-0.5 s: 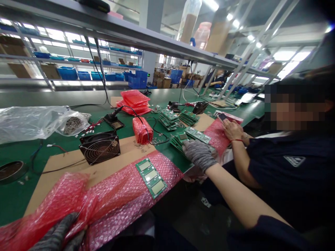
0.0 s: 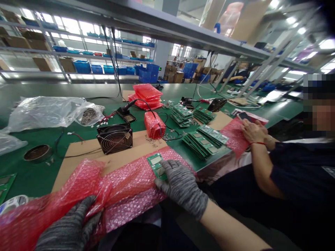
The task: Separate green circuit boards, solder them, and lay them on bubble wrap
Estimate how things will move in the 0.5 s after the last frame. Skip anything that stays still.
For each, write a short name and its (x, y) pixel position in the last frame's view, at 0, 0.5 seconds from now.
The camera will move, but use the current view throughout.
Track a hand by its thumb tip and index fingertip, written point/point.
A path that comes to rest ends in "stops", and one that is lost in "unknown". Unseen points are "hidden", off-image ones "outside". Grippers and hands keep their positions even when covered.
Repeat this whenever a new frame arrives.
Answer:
right hand: (161, 175)/(163, 160) (170, 170)/(168, 165)

